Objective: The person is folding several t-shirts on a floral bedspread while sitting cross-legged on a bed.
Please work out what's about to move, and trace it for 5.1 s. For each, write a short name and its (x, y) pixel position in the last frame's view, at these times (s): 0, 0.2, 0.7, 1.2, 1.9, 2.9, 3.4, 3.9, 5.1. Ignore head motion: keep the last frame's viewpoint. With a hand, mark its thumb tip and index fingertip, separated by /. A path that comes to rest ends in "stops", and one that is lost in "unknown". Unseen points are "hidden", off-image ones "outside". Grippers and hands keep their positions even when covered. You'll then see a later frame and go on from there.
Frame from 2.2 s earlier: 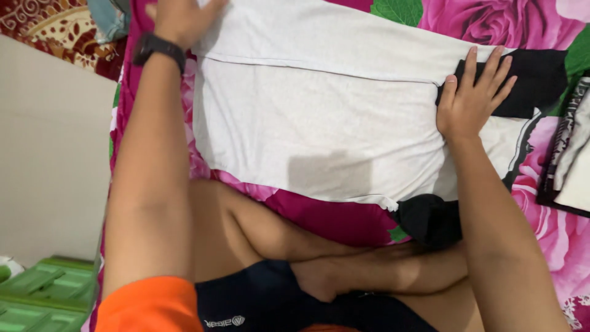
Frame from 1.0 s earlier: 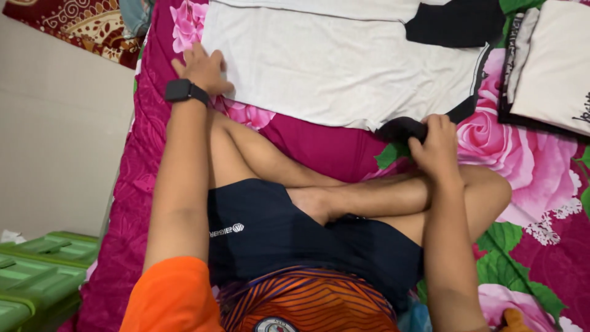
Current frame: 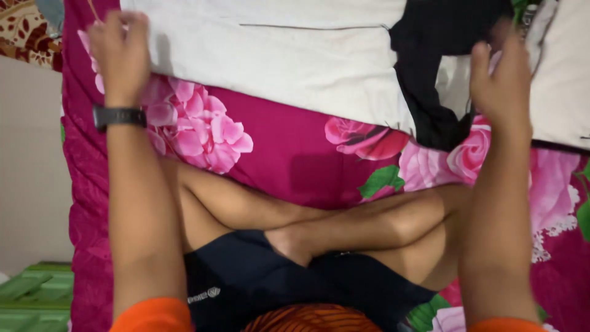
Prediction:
white Vans t-shirt with black sleeves: (318, 46) (314, 48) (315, 60) (312, 64) (312, 65) (315, 61) (309, 61) (322, 60) (318, 45)
left hand: (142, 22)/(133, 18) (165, 53)/(128, 26) (144, 57)/(131, 47) (138, 56)/(127, 64) (129, 52)/(132, 52) (120, 49)/(116, 56) (136, 52)/(119, 56) (160, 49)/(161, 31) (429, 55)/(418, 36)
right hand: (484, 52)/(495, 34) (430, 107)/(445, 105) (460, 100)/(476, 90) (472, 124)/(466, 125) (477, 112)/(481, 109) (474, 100)/(479, 109) (466, 105)/(472, 115) (455, 103)/(462, 102) (477, 55)/(479, 57)

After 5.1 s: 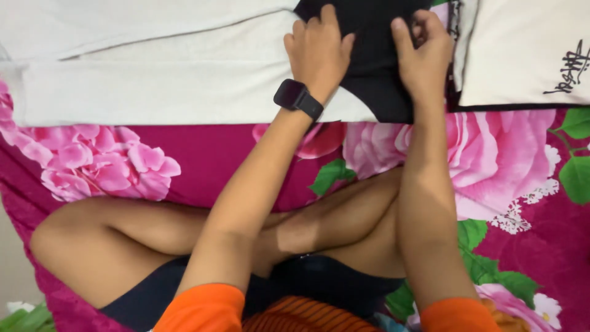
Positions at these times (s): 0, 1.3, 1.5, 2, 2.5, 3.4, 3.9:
white Vans t-shirt with black sleeves: (230, 51) (243, 31) (243, 29) (238, 33) (234, 38) (224, 54) (202, 52)
left hand: (349, 33)/(331, 16) (324, 61)/(328, 46) (327, 79)/(330, 47) (330, 72)/(330, 47) (315, 53)/(311, 31) (173, 90)/(150, 55) (48, 92)/(5, 78)
right hand: (404, 20)/(409, 20) (394, 56)/(410, 30) (388, 58)/(419, 24) (394, 57)/(427, 23) (410, 47)/(426, 14) (315, 100)/(331, 52) (315, 93)/(329, 49)

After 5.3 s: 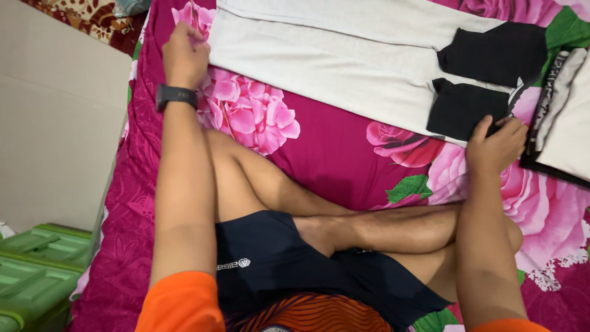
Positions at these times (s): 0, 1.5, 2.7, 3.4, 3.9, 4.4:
white Vans t-shirt with black sleeves: (364, 57) (366, 47) (461, 83) (441, 81) (436, 81) (443, 80)
left hand: (206, 45)/(197, 36) (255, 13)/outside (537, 137)/(548, 110) (395, 20)/outside unknown
right hand: (488, 124)/(499, 128) (478, 116)/(504, 113) (547, 106)/(521, 93) (487, 120)/(519, 98) (496, 127)/(521, 92) (496, 117)/(527, 86)

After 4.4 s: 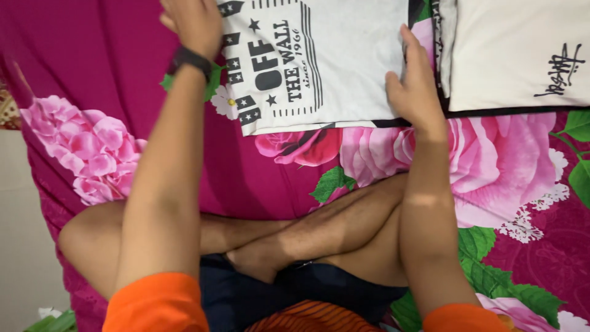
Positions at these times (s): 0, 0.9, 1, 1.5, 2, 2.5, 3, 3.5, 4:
white Vans t-shirt with black sleeves: (323, 57) (318, 49) (318, 48) (303, 80) (286, 91) (286, 102) (291, 94) (287, 97) (269, 134)
right hand: (390, 74)/(404, 27) (372, 67)/(384, 34) (354, 72)/(369, 36) (349, 127)/(345, 91) (288, 118)/(288, 78) (329, 135)/(338, 94) (335, 167)/(318, 136) (347, 145)/(340, 122) (367, 157)/(365, 147)

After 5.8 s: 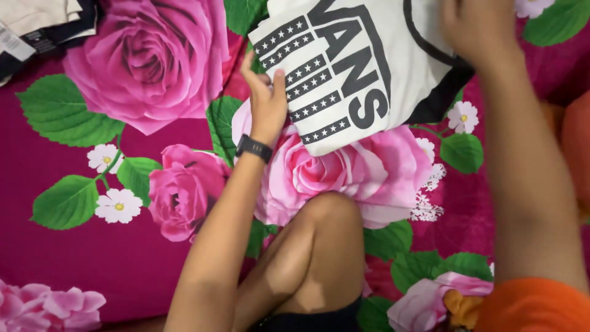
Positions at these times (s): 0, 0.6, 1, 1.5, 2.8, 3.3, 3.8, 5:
white Vans t-shirt with black sleeves: (355, 65) (368, 66) (369, 66) (349, 76) (362, 71) (356, 59) (361, 54) (375, 65)
left hand: (280, 71)/(251, 51) (310, 138)/(304, 132) (428, 139)/(421, 114) (435, 115)/(437, 111) (267, 37)/(272, 38) (261, 25)/(262, 17) (313, 47)/(289, 20) (150, 233)/(117, 210)

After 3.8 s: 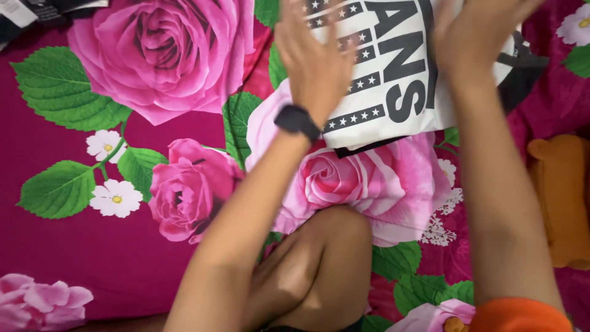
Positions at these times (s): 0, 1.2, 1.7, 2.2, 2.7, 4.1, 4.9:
white Vans t-shirt with black sleeves: (401, 60) (414, 74) stops
plain cream garment: outside outside outside outside outside (161, 166) (138, 198)
left hand: (351, 44)/(333, 10) (147, 210)/(116, 180) (117, 176)/(61, 149) (70, 71)/(3, 37) (80, 111)/(22, 89) outside outside

